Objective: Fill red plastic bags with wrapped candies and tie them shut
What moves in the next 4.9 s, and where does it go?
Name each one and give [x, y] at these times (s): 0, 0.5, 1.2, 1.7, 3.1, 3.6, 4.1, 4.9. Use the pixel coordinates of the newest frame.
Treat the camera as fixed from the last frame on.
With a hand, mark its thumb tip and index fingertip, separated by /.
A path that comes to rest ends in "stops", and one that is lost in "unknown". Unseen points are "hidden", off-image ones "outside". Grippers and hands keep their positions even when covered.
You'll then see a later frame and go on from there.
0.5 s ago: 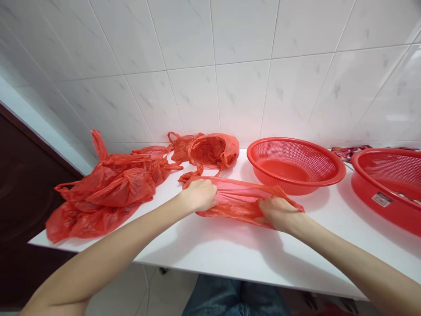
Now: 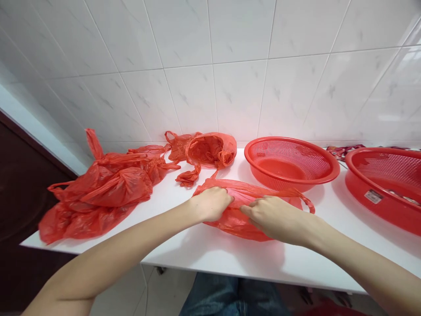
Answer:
red plastic bag with handles: [245, 211] [250, 214] [251, 213] [253, 219] [261, 211] stops
empty red plastic colander: [291, 163] [291, 163] [291, 163] [291, 163] hidden hidden outside outside
red colander with sticker and candies: [388, 186] [388, 186] [388, 186] [388, 186] outside outside [298, 156] [278, 161]
handful of wrapped candies: hidden hidden [420, 199] [420, 199] [420, 199] outside [297, 169] [280, 168]
left hand: [216, 207]/[226, 207] [214, 219]/[207, 226] [220, 215]/[223, 213] [210, 209]/[230, 207] outside/[415, 198] [383, 179]/[380, 179] [263, 151]/[258, 148] [249, 162]/[245, 162]
right hand: [261, 213]/[253, 220] [265, 217]/[277, 219] [275, 222]/[267, 212] [277, 233]/[276, 220] unknown

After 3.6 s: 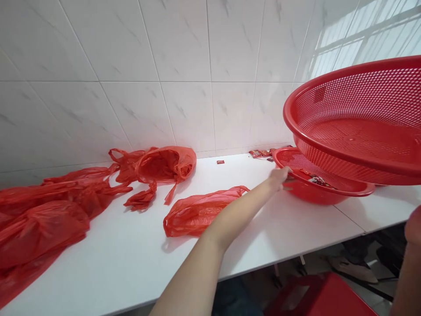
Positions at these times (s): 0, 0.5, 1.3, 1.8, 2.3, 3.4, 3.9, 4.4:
empty red plastic colander: hidden [351, 150] [317, 174] [255, 164] stops
red colander with sticker and candies: [319, 180] [245, 161] [231, 169] [239, 164] stops
handful of wrapped candies: [317, 180] [244, 173] [232, 175] [239, 171] [239, 171] [234, 173] hidden hidden
left hand: [295, 171]/[292, 171] [216, 161]/[211, 159] [205, 173]/[202, 173] [218, 172]/[216, 175] [188, 220]/[180, 231] [194, 210]/[193, 215] [184, 197]/[184, 200] [184, 197]/[184, 201]

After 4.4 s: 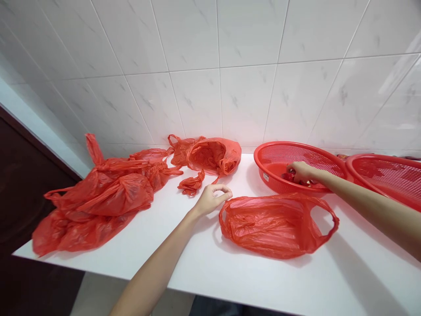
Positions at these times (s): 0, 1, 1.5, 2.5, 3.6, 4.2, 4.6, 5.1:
red plastic bag with handles: [273, 226] [273, 226] [273, 226] [277, 225] [274, 201] [255, 230] [263, 234] [268, 218]
handful of wrapped candies: hidden [266, 204] [259, 221] [264, 214] [254, 212] [249, 228] hidden hidden
left hand: [232, 194]/[231, 197] [238, 220]/[241, 212] [230, 200]/[237, 194] [221, 206]/[236, 202] [214, 146]/[211, 148] [255, 158]/[256, 146] [257, 148]/[261, 150] [224, 141]/[212, 127]

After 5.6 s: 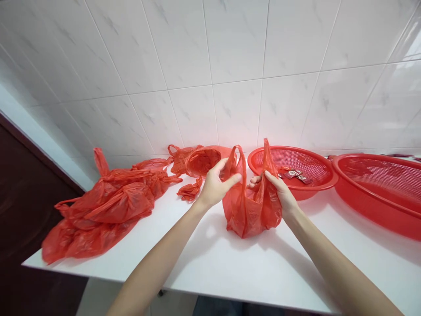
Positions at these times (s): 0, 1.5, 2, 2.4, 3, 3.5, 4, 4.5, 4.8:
red plastic bag with handles: [251, 206] [255, 209] [256, 211] [253, 213] [255, 212] [251, 215] [252, 209] [244, 204] [244, 204]
left hand: [242, 174]/[238, 161] [247, 171]/[242, 157] [263, 178]/[267, 170] [254, 177]/[254, 181] [255, 180]/[246, 190] [249, 183]/[250, 188] [241, 181]/[238, 175] [227, 186]/[222, 182] [224, 184]/[219, 180]
right hand: [265, 171]/[259, 180] [270, 170]/[268, 180] [256, 184]/[262, 191] [260, 195]/[256, 189] [260, 191]/[262, 186] [258, 189]/[251, 186] [274, 178]/[274, 178] [277, 187]/[277, 187] [274, 186]/[275, 187]

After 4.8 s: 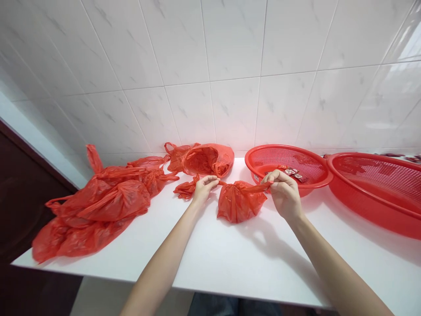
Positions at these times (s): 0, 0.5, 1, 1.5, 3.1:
red plastic bag with handles: [240, 202] [239, 203] [239, 206] [253, 211] [238, 211]
left hand: [221, 182]/[216, 178] [215, 174]/[211, 177] [248, 174]/[243, 176] [263, 173]/[265, 171] [234, 150]/[237, 148]
right hand: [270, 184]/[271, 184] [258, 185]/[262, 188] [256, 180]/[259, 188] [262, 174]/[255, 173] [234, 201]/[233, 205]

